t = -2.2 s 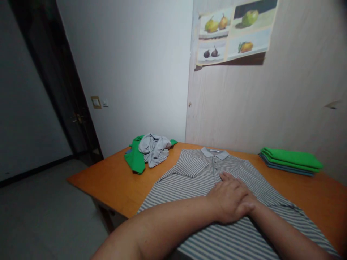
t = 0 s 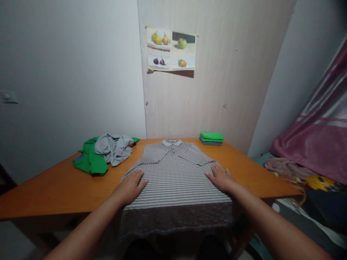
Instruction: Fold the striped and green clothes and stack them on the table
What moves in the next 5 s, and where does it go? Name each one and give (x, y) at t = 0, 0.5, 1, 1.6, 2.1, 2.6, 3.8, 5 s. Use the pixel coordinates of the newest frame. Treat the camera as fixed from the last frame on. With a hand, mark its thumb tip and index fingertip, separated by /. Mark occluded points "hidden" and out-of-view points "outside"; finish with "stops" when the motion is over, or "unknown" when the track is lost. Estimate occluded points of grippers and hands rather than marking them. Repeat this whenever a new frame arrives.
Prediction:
left hand: (147, 181)/(145, 175) (147, 189)/(145, 177) (153, 197)/(150, 183) (140, 197)/(142, 189) (140, 197)/(142, 188) (140, 197)/(142, 188) (152, 202)/(151, 190) (151, 202)/(150, 191)
right hand: (206, 172)/(212, 167) (205, 184)/(206, 174) (195, 194)/(196, 180) unknown

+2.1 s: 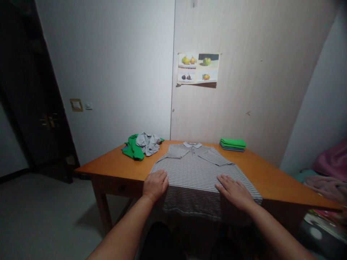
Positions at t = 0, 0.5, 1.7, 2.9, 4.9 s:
grey striped polo shirt: (194, 174) (194, 174) (194, 174) (194, 174) (197, 182)
left hand: (166, 178)/(168, 174) (166, 178)/(168, 174) (176, 183)/(175, 176) (175, 184)/(174, 176) (145, 218)/(145, 216)
right hand: (217, 186)/(218, 177) (217, 187)/(218, 178) (205, 190)/(205, 179) (229, 196)/(228, 186) unknown

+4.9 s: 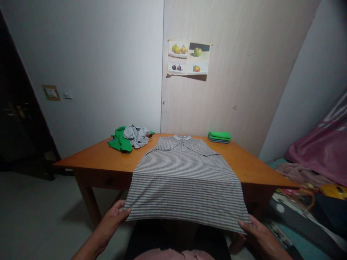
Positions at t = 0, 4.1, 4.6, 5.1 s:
grey striped polo shirt: (184, 172) (182, 154) stops
left hand: (132, 207)/(133, 205) (156, 133)/(155, 134) (154, 136)/(153, 138) (160, 135)/(159, 133)

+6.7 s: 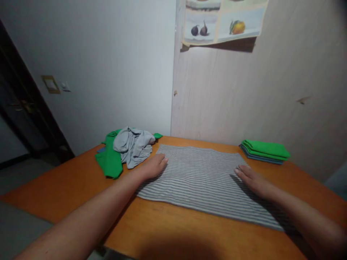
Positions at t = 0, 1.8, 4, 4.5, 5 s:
grey striped polo shirt: (202, 177) (202, 177) (222, 164) (212, 173) (216, 120)
left hand: (168, 159)/(167, 158) (243, 207)/(238, 197) (188, 47)/(185, 43) (154, 76)/(151, 73) unknown

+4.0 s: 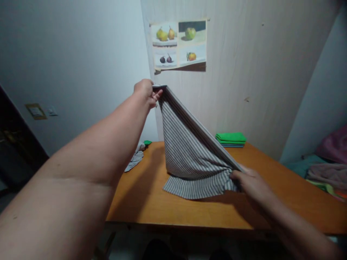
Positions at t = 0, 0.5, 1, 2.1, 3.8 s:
grey striped polo shirt: (190, 152) (184, 159) (186, 123) (184, 173) (187, 174)
left hand: (155, 82)/(152, 80) (136, 100)/(133, 98) unknown
right hand: (227, 177)/(220, 174) (231, 134)/(227, 133) (229, 107)/(228, 108) (255, 194)/(243, 186) (175, 182)/(177, 185)

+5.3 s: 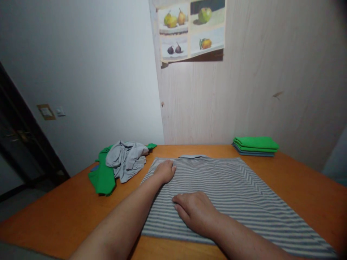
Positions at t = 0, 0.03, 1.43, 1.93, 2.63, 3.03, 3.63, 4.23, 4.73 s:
grey striped polo shirt: (209, 192) (209, 192) (209, 192) (209, 192) (189, 191) stops
left hand: (176, 167)/(175, 165) (176, 167)/(174, 165) (198, 174)/(196, 169) (242, 238)/(248, 219) (245, 243)/(250, 219) (246, 243)/(251, 219) (246, 244)/(249, 217) (247, 242)/(246, 217) (236, 212)/(237, 206)
right hand: (178, 207)/(178, 209) (178, 207)/(178, 209) (209, 174)/(208, 177) (254, 167)/(256, 171) (242, 164)/(242, 165) (245, 158)/(243, 159) (242, 172)/(247, 168) (230, 176)/(234, 169) (230, 180)/(235, 171)

